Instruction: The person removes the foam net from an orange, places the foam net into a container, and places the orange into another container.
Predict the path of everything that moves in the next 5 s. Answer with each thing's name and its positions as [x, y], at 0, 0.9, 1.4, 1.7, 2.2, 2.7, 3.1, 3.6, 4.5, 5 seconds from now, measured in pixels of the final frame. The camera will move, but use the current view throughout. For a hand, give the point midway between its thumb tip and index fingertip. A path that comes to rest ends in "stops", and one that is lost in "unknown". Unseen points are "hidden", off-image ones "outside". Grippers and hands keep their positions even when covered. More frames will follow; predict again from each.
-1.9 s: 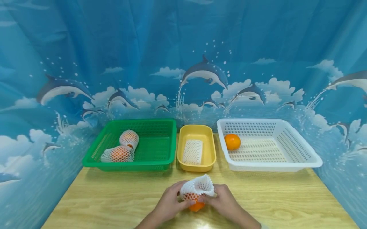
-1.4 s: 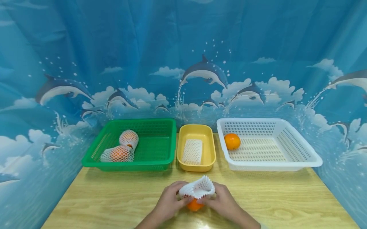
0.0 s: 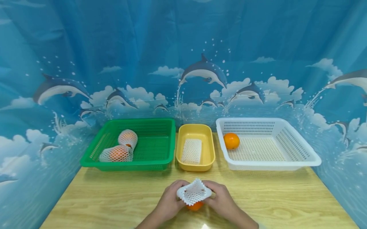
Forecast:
white foam net: [194, 192] [195, 189] [198, 177] [197, 176] [194, 181] [196, 191] [191, 180] [188, 157] [199, 141] [199, 146]
left hand: [190, 195] [192, 195] [195, 193] [195, 192] [196, 194] [192, 191] [187, 185] [184, 164] [192, 141] [196, 146]
right hand: [197, 191] [203, 187] [205, 179] [203, 179] [200, 183] [195, 191] stops

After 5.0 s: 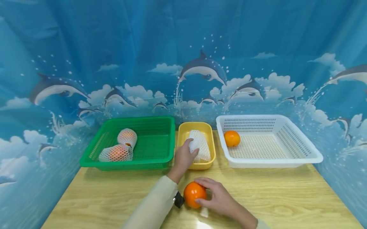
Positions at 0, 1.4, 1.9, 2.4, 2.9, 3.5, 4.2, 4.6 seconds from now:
orange: [195, 195] [196, 195] [196, 194] [196, 195] [197, 195] [202, 199] [217, 195] [226, 183]
left hand: [196, 144] [203, 160] [203, 159] [204, 156] [216, 146] [224, 146] [228, 148] [228, 149]
right hand: [194, 191] [196, 190] [196, 190] [196, 190] [196, 192] [200, 199] [217, 193] [228, 180]

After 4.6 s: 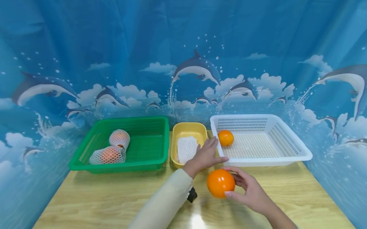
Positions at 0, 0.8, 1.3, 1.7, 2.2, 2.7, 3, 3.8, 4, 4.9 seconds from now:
orange: [221, 183] [241, 142] [234, 140] [234, 143] [231, 148] [231, 150] [231, 151] [231, 153] stops
right hand: [224, 180] [241, 139] [234, 138] [234, 140] [229, 145] [229, 146] [228, 147] [226, 148] [227, 147] [228, 139]

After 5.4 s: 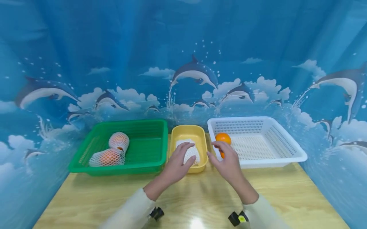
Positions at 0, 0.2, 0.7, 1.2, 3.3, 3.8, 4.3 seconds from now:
left hand: [193, 150] [181, 148] [162, 143] [139, 133] [119, 129] [121, 141] [121, 141]
right hand: [207, 149] [196, 150] [172, 153] [159, 150] [155, 155] unknown

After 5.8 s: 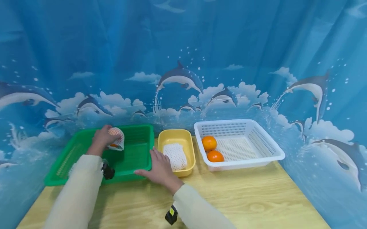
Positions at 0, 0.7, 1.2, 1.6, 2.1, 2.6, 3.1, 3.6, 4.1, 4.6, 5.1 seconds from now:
orange in white foam net: [115, 138] [126, 139] [137, 144] [145, 146] [158, 150] [165, 165] [173, 176] [178, 191] [179, 199] stops
left hand: [115, 131] [126, 134] [138, 140] [148, 144] [159, 153] [164, 169] [168, 174] [174, 185] [182, 197] [181, 195] [178, 194]

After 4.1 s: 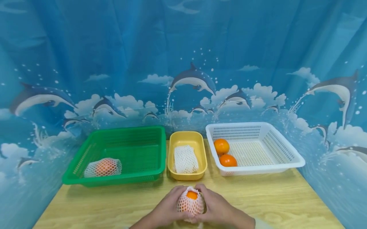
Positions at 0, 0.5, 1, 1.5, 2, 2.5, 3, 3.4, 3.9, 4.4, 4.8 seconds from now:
left hand: [193, 202] [192, 200] [189, 198] [190, 198] [190, 196] [189, 197] [188, 196] [188, 197] [187, 197] [187, 200] [188, 201]

